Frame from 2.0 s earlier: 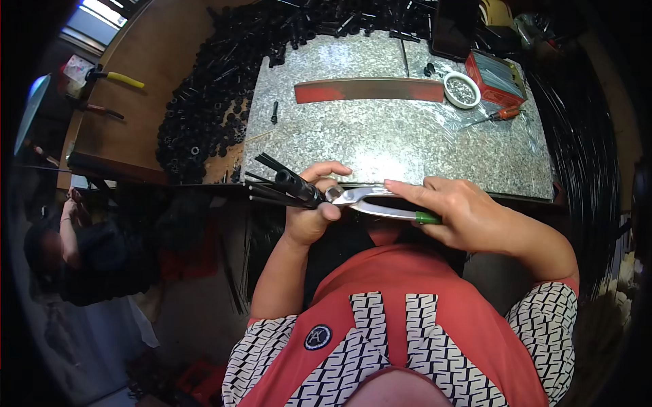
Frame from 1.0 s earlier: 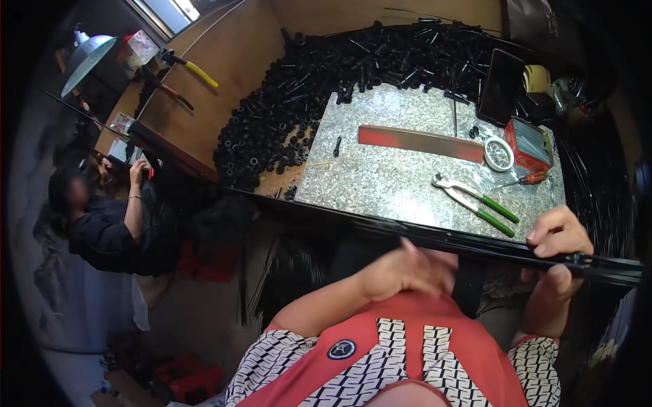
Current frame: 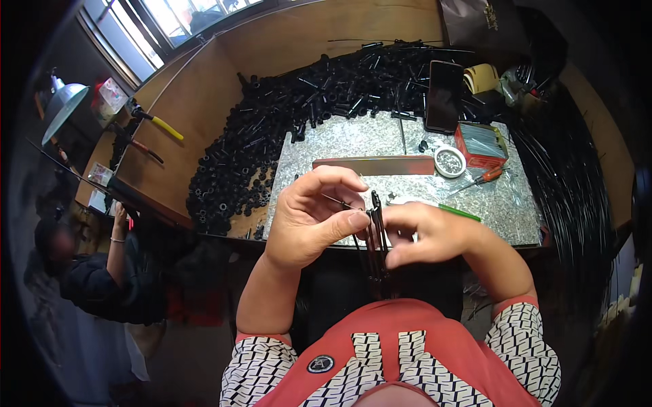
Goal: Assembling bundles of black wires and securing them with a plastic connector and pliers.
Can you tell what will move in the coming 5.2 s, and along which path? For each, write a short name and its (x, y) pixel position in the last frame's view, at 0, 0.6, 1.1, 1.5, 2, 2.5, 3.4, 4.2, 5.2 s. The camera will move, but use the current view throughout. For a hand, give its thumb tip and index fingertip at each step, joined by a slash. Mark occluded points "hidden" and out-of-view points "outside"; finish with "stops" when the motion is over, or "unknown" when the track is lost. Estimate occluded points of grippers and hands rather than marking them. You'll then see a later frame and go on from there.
bundle of black wires: (375, 239) (373, 224) (385, 213) (387, 214) (382, 217) (362, 220) (362, 219) (359, 226) (361, 225)
round black plastic connector: hidden hidden hidden hidden (269, 182) (322, 168) (331, 168) (331, 180) (333, 165)
left hand: (366, 219)/(362, 200) (359, 189)/(361, 184) (238, 182)/(234, 183) (250, 203)/(242, 204) (265, 194)/(263, 189) (311, 174)/(317, 154) (330, 181)/(332, 156) (324, 194)/(331, 167) (345, 181)/(336, 154)
right hand: (385, 266)/(375, 242) (368, 212)/(364, 206) (382, 192)/(382, 178) (385, 191)/(387, 177) (378, 201)/(382, 189) (353, 197)/(354, 190) (349, 200)/(350, 195) (348, 203)/(345, 212) (342, 200)/(359, 198)

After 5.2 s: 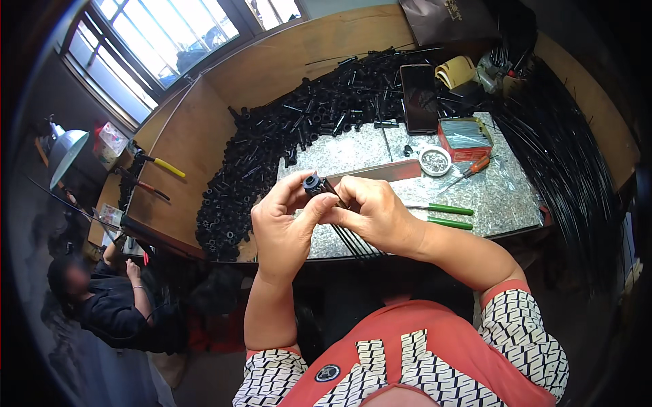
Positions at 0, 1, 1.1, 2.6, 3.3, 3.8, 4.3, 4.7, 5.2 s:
green-handled pliers: (426, 214) (426, 214) (426, 214) (414, 213) (415, 204) (410, 222) (407, 248) (408, 272) (413, 274)
bundle of black wires: (346, 234) (330, 233) (329, 234) (320, 252) (342, 249) (355, 256) (356, 260) (359, 265) (362, 267)
round black plastic connector: (313, 184) (306, 207) (306, 208) (310, 246) (336, 242) (350, 249) (351, 257) (355, 262) (357, 264)
left hand: (325, 196)/(314, 174) (339, 205)/(318, 201) (339, 206)/(318, 202) (333, 236)/(314, 213) (364, 238)/(342, 220) (389, 258)/(358, 226) (385, 271)/(370, 245) (384, 283)/(374, 262) (389, 293)/(382, 264)
right hand: (326, 214)/(342, 210) (328, 232)/(333, 219) (328, 234)/(332, 220) (426, 230)/(434, 214) (440, 222)/(455, 213) (439, 209)/(435, 193) (439, 250)/(446, 238) (440, 295)/(431, 264) (444, 295)/(436, 272)

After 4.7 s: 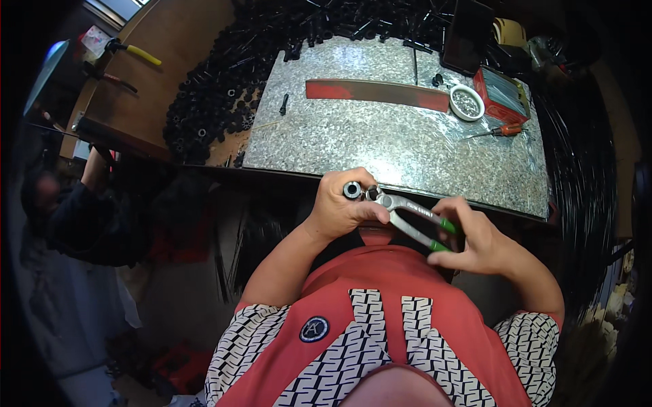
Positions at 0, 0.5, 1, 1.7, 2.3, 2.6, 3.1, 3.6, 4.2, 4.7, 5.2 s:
green-handled pliers: (410, 217) (411, 220) (414, 205) (407, 202) (464, 104) (443, 90) (439, 85) (425, 128) (396, 171) (389, 191) (381, 168)
bundle of black wires: (358, 194) (360, 197) (365, 199) (361, 195) (350, 207) (347, 212) (347, 209) (355, 197) (357, 200) (356, 201) (322, 190)
round black plastic connector: (352, 189) (355, 193) (361, 195) (357, 190) (348, 203) (344, 209) (345, 206) (353, 193) (354, 195) (354, 195) (318, 185)
left hand: (387, 227)/(375, 195) (388, 240)/(384, 199) (393, 240)/(388, 185) (398, 214)/(384, 182) (386, 237)/(374, 174) (386, 252)/(371, 173) (395, 241)/(373, 172) (400, 224)/(369, 154) (401, 223)/(367, 154) (398, 224)/(369, 158) (350, 213)/(340, 150)
right hand: (440, 256)/(440, 217) (441, 256)/(439, 227) (449, 217)/(436, 178) (420, 228)/(433, 208) (482, 129)/(482, 118) (468, 105)/(469, 102) (466, 102)/(468, 95) (397, 168)/(399, 173) (372, 200)/(368, 185) (370, 209)/(370, 189) (403, 213)/(395, 166)

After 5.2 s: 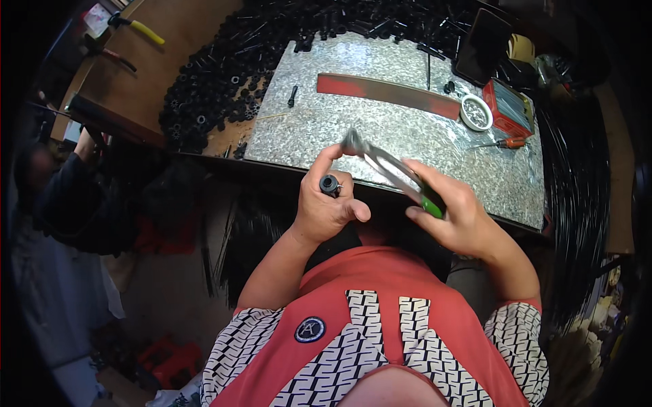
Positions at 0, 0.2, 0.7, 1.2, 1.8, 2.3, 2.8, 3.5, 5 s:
green-handled pliers: (392, 171) (402, 202) (407, 202) (411, 204) (407, 211) (395, 219) (442, 152) (444, 143) (444, 143)
bundle of black wires: (333, 190) (327, 185) (346, 190) (352, 193) (343, 193) (338, 197) (178, 233) hidden hidden
round black plastic connector: (329, 184) (322, 179) (340, 185) (347, 189) (338, 186) (335, 191) hidden hidden hidden
left hand: (365, 216)/(352, 150) (372, 207)/(355, 155) (394, 208)/(372, 171) (400, 210)/(375, 174) (387, 230)/(370, 169) (378, 204)/(364, 174) unknown
right hand: (412, 217)/(408, 170) (442, 223)/(425, 178) (447, 212)/(430, 178) (452, 222)/(431, 181) (452, 227)/(430, 192) (440, 243)/(414, 197) (455, 183)/(457, 140) (523, 174)/(535, 162) (597, 198)/(599, 196)

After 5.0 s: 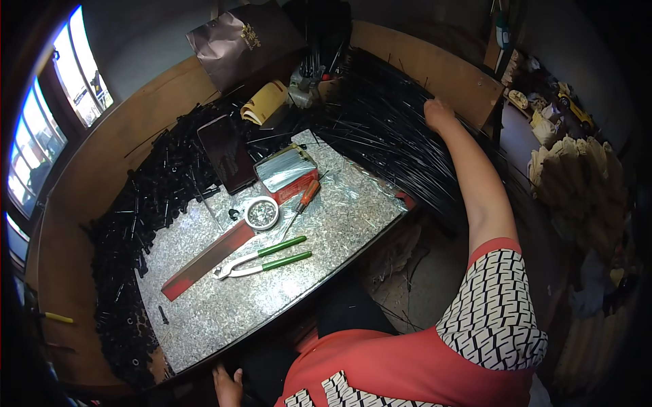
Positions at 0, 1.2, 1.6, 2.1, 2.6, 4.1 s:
bundle of black wires: (428, 97) (424, 69) (423, 50) (384, 24) (208, 87) (130, 266)
left hand: (241, 372)/(219, 361) (241, 371)/(219, 359) (239, 372)/(216, 360) (242, 374)/(221, 354) (167, 339)/(151, 320) (129, 334)/(104, 281)
right hand: (432, 113)/(432, 108) (442, 72)/(440, 72) (449, 61)/(451, 60) (404, 35)/(417, 40) (269, 107)/(275, 129) (193, 258)/(179, 246)

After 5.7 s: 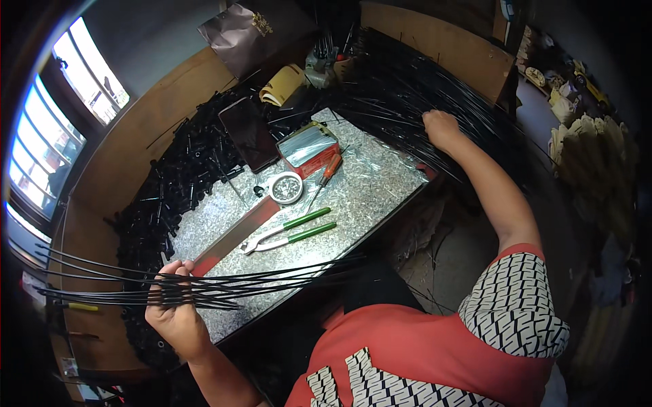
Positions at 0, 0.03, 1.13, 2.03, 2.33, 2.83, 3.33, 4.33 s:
bundle of black wires: (194, 288) (193, 289) (161, 278) (257, 289) (265, 287) (260, 289) (260, 291) (267, 292)
single thin black rod: (237, 193) (237, 193) (237, 193) (237, 193) (237, 193) (216, 162) (295, 61) (202, 117)
left hand: (182, 272)/(177, 261) (182, 272)/(177, 261) (193, 270)/(181, 250) (282, 316)/(265, 271) (298, 307)/(273, 270) (297, 310)/(269, 276) (295, 312)/(263, 276) (296, 307)/(270, 276)
right hand: (430, 128)/(430, 124) (430, 126)/(430, 124) (259, 297)/(248, 276) (314, 305)/(320, 301) (329, 302)/(332, 297) (230, 185)/(226, 176) (300, 93)/(306, 92) (243, 107)/(227, 98)

